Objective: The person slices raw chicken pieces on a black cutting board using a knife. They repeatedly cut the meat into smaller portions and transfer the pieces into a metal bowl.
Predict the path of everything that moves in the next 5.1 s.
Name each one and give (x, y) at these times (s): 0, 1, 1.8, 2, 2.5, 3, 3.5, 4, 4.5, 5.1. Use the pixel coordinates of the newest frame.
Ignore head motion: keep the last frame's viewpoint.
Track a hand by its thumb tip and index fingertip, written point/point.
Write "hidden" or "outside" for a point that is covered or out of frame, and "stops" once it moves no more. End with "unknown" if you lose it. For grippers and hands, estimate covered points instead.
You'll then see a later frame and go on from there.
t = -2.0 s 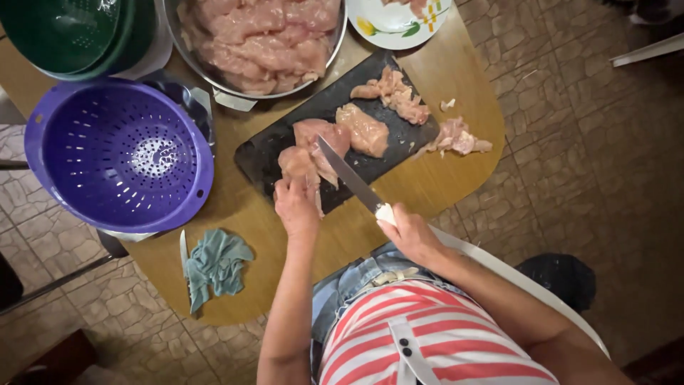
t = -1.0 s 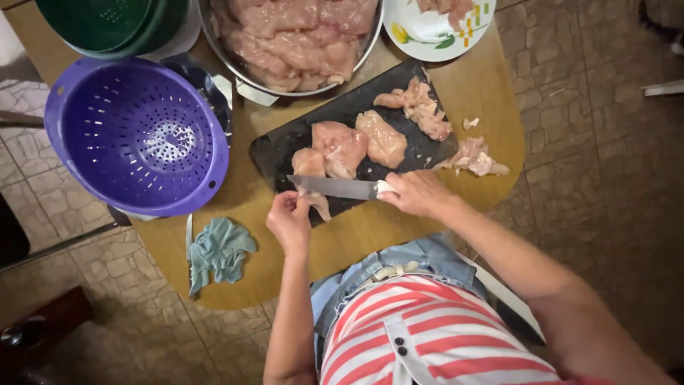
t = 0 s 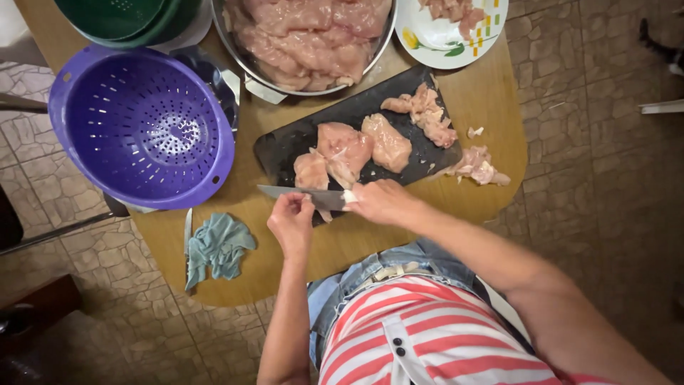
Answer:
large white-handled knife: (324, 199) (413, 183) (450, 163) (438, 162) (437, 161) (442, 157) (440, 160) (419, 167) (395, 191) (381, 193)
tapered raw chicken fillet: (312, 173) (323, 182) (316, 179) (316, 179) (308, 181) (289, 152) stops
thick pink chicken breast piece: (344, 149) (344, 149) (344, 149) (344, 149) (344, 149) (351, 154) (340, 174) (335, 176) (342, 174) (341, 176)
left hand: (304, 201)/(301, 198) (315, 175)/(311, 163) (359, 153)/(359, 145) (310, 186)/(280, 175) (302, 186)/(290, 178) (349, 159)/(350, 123) (344, 181)/(341, 165) (338, 208)/(307, 191) (352, 171)/(346, 158) (349, 185)/(339, 171)
right hand: (345, 208)/(362, 201) (427, 213)/(439, 222) (453, 193)/(450, 206) (442, 191)/(439, 209) (441, 189)/(438, 207) (445, 187)/(442, 199) (442, 188)/(441, 203) (421, 204)/(432, 207) (413, 226)/(425, 218) (401, 222)/(413, 220)

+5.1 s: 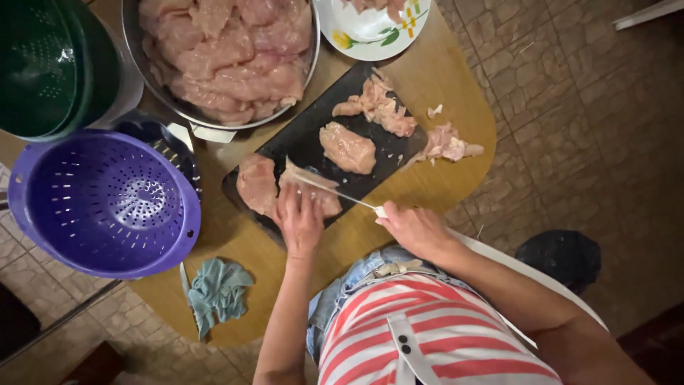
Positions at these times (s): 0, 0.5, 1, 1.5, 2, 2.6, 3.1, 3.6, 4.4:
large white-handled knife: (354, 200) (360, 190) (343, 189) (312, 179) (361, 196) (334, 192) (371, 209) (364, 176) (353, 187)
thin raw chicken strip: hidden hidden (315, 175) (315, 175) (315, 175) (315, 175) (315, 175) (305, 158) (309, 138)
left hand: (320, 201)/(307, 190) (324, 191)/(310, 180) (320, 191)/(310, 179) (320, 192)/(310, 180) (318, 190)/(308, 181) (313, 192)/(302, 181) (315, 204)/(308, 197) (313, 212)/(291, 206) (303, 199)/(289, 187)
right hand: (380, 224)/(393, 218) (384, 217)/(402, 212) (372, 209)/(385, 205) (342, 199)/(354, 195) (384, 221)/(400, 219) (360, 213)/(374, 208) (404, 225)/(416, 222) (383, 202)/(402, 196) (387, 215)/(380, 200)

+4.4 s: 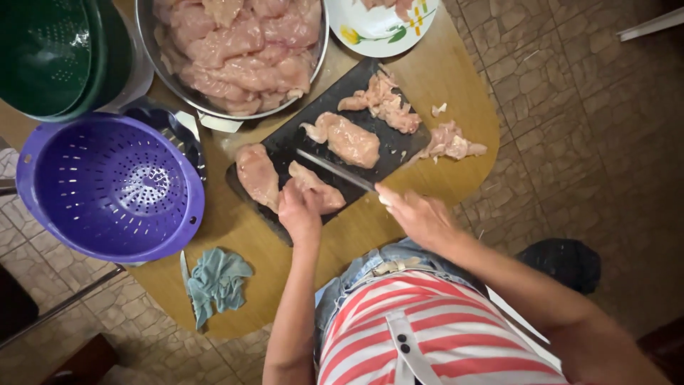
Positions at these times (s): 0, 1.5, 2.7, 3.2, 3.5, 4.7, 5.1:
large white-handled knife: (356, 180) (355, 171) (339, 234) (336, 232) (345, 230) (358, 211) (366, 226)
small sinewy chicken piece: hidden (292, 201) (297, 223) (296, 229) (298, 225) (305, 213) (310, 223)
left hand: (306, 192)/(292, 180) (304, 205)/(289, 199) (300, 219)/(296, 220) (296, 232)/(288, 222) (289, 243)/(280, 235) (314, 225)/(313, 219) (312, 234)/(304, 232)
right hand: (388, 208)/(382, 193) (374, 212)/(368, 198) (364, 260)/(369, 251) (365, 256)/(372, 248) (370, 259)/(380, 253) (382, 240)/(392, 228) (392, 253)/(402, 245)

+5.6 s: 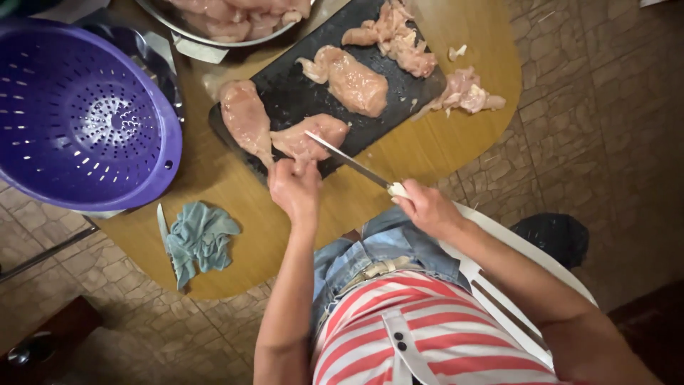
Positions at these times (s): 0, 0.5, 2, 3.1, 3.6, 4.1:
large white-handled knife: (367, 172) (348, 175) (324, 171) (334, 128) (338, 126) (357, 155)
thick pink chicken breast piece: (311, 138) (308, 143) (309, 147) (309, 103) (315, 97) (315, 97)
small sinewy chicken piece: (306, 168) (305, 184) (306, 186) (289, 183) (298, 159) (315, 163)
left hand: (313, 165)/(296, 169) (307, 173)/(302, 176) (301, 182)/(295, 180) (284, 176)/(277, 178) (314, 172)/(312, 169) (316, 172)/(313, 159)
right hand: (396, 200)/(404, 193) (385, 191)/(393, 182) (357, 187)/(371, 179) (369, 150)/(385, 146) (362, 157)/(380, 155) (376, 185)/(394, 184)

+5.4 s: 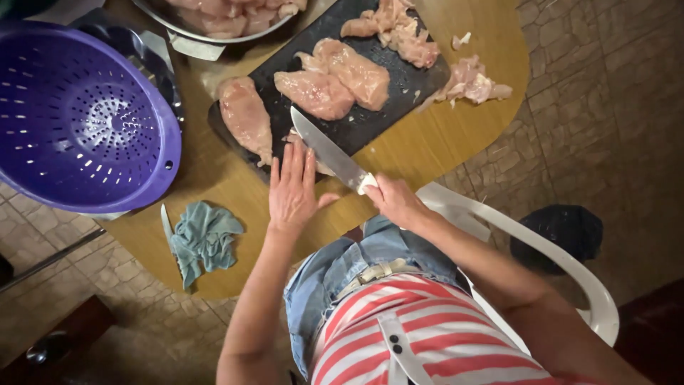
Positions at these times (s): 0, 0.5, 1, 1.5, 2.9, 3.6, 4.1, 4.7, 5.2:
large white-handled knife: (343, 164) (336, 158) (347, 172) (316, 142) (334, 165) (350, 180) (356, 182) (342, 199) (387, 187)
left hand: (343, 196)/(311, 149) (338, 206)/(315, 152) (337, 203)/(316, 151) (338, 204)/(315, 151) (337, 203)/(318, 153) (305, 167)/(307, 162) (311, 160)/(310, 158) (313, 176)/(298, 167) (318, 156)/(298, 157)
right hand: (365, 187)/(378, 195) (356, 184)/(371, 185) (367, 194)/(382, 194) (337, 169)/(351, 171) (353, 189)/(369, 191) (371, 196)/(386, 198) (378, 199)/(395, 198) (382, 244)/(384, 229) (414, 238)/(405, 218)

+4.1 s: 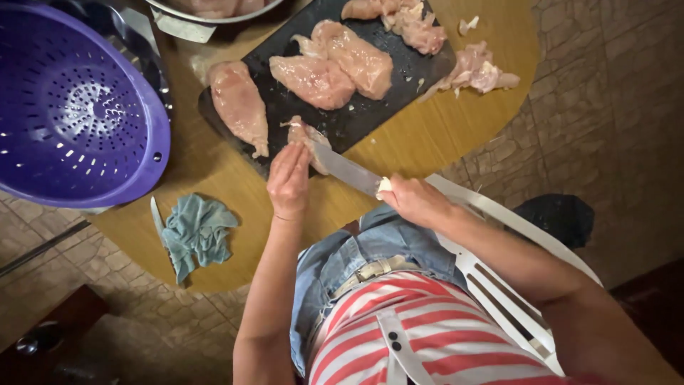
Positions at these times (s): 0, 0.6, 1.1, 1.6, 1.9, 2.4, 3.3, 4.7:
large white-handled knife: (356, 175) (342, 194) (390, 183) (399, 158) (371, 171) (351, 163) (355, 170) outside
left hand: (310, 153)/(309, 150) (311, 169)/(296, 160) (317, 148)/(296, 148) (295, 148)/(281, 136) (322, 156)/(318, 141) (332, 175)/(303, 145) (282, 165)/(271, 159) (312, 77)/(284, 44)
right hand: (379, 194)/(396, 192) (383, 241)/(385, 226) (417, 237)/(408, 215) (403, 203)/(404, 201) (386, 205)/(401, 201) (371, 194)/(384, 192) (372, 202)/(384, 199) (450, 45)/(443, 77)

